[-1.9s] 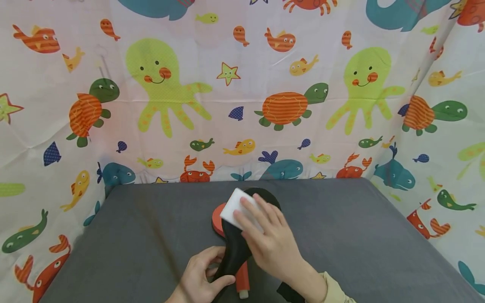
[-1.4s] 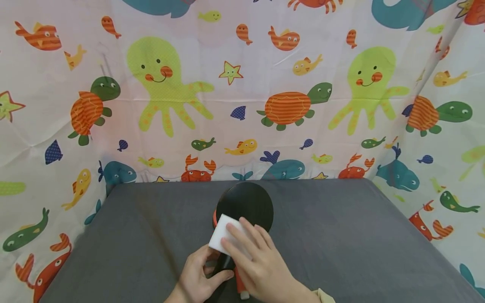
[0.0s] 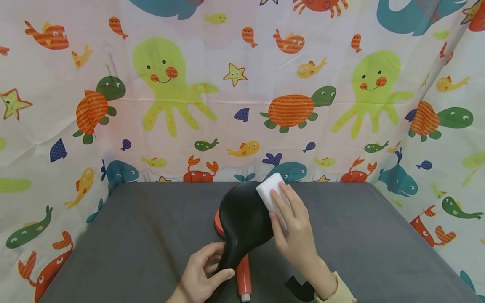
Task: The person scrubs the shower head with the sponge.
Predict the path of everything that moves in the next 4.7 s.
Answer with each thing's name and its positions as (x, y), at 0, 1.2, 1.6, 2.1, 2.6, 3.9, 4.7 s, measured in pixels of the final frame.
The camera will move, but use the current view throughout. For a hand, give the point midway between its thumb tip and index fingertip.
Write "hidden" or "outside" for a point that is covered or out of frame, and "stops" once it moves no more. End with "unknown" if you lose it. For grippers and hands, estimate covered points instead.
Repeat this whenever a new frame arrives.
black shower head: (242, 223) (234, 226) (238, 226) (230, 227) (237, 210) (251, 231) (249, 228)
white sponge: (271, 193) (248, 206) (252, 204) (248, 216) (235, 231) (278, 193) (280, 194)
right hand: (270, 205) (253, 218) (256, 217) (254, 229) (241, 241) (285, 194) (288, 196)

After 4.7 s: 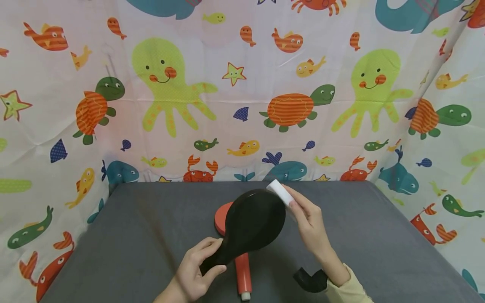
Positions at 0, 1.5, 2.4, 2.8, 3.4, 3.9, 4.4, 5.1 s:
black shower head: (249, 227) (240, 232) (241, 226) (256, 213) (252, 220) (243, 218) (247, 203) (235, 222)
white sponge: (280, 193) (260, 204) (263, 198) (234, 224) (288, 190) (272, 203) (234, 223) (261, 208)
left hand: (229, 251) (223, 245) (223, 240) (223, 240) (228, 241) (225, 237) (235, 255) (233, 247)
right hand: (287, 194) (263, 213) (259, 211) (238, 236) (292, 192) (271, 208) (238, 234) (260, 214)

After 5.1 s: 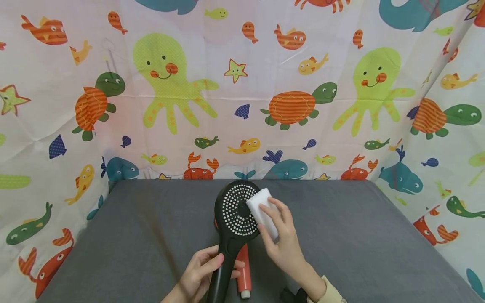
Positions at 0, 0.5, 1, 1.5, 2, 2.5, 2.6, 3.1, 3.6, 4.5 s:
black shower head: (235, 223) (235, 229) (232, 223) (244, 235) (236, 239) (234, 224) (233, 224) (221, 211) (212, 207) (212, 211)
white sponge: (261, 210) (240, 210) (249, 216) (254, 197) (236, 221) (255, 209) (248, 215) (225, 272) (227, 236) (225, 241)
left hand: (232, 249) (235, 255) (232, 247) (239, 259) (237, 254) (233, 251) (232, 249) (220, 239) stops
right hand: (261, 215) (242, 219) (250, 223) (253, 206) (240, 228) (255, 214) (250, 220) (229, 281) (231, 247) (230, 253)

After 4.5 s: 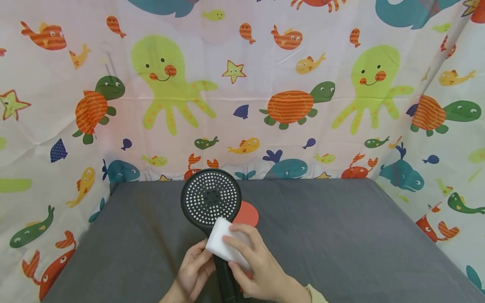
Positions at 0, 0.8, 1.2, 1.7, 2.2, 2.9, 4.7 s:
white sponge: (224, 240) (240, 221) (236, 275) (240, 234) (224, 264) (216, 288) (217, 250)
right hand: (229, 252) (242, 231) (239, 276) (239, 234) (228, 271) (222, 300) (223, 261)

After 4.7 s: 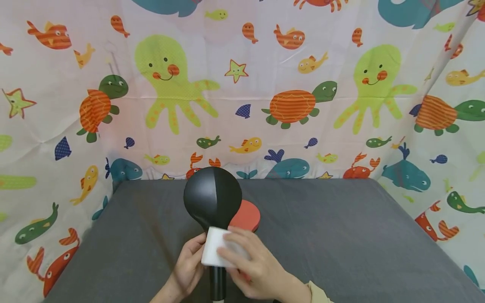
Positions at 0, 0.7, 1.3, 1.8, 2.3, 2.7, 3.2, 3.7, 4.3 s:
black shower head: hidden (208, 204) (200, 205) (216, 211) (217, 211) (200, 209) (193, 209) stops
white sponge: (220, 247) (221, 257) (228, 266) (244, 238) (241, 251) (233, 257) (214, 278) (228, 270) (233, 266)
right hand: (225, 259) (227, 265) (232, 267) (244, 231) (242, 242) (235, 249) (222, 288) (236, 277) (239, 274)

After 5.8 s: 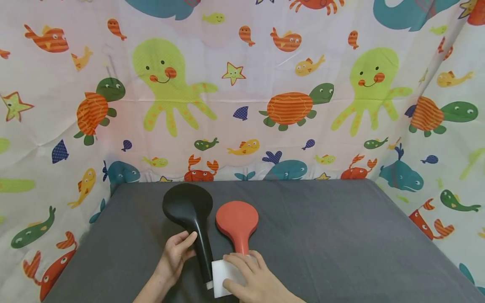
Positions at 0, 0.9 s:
black shower head: (191, 215) (193, 226)
white sponge: (225, 277) (275, 253)
left hand: (202, 235) (190, 240)
right hand: (230, 286) (276, 255)

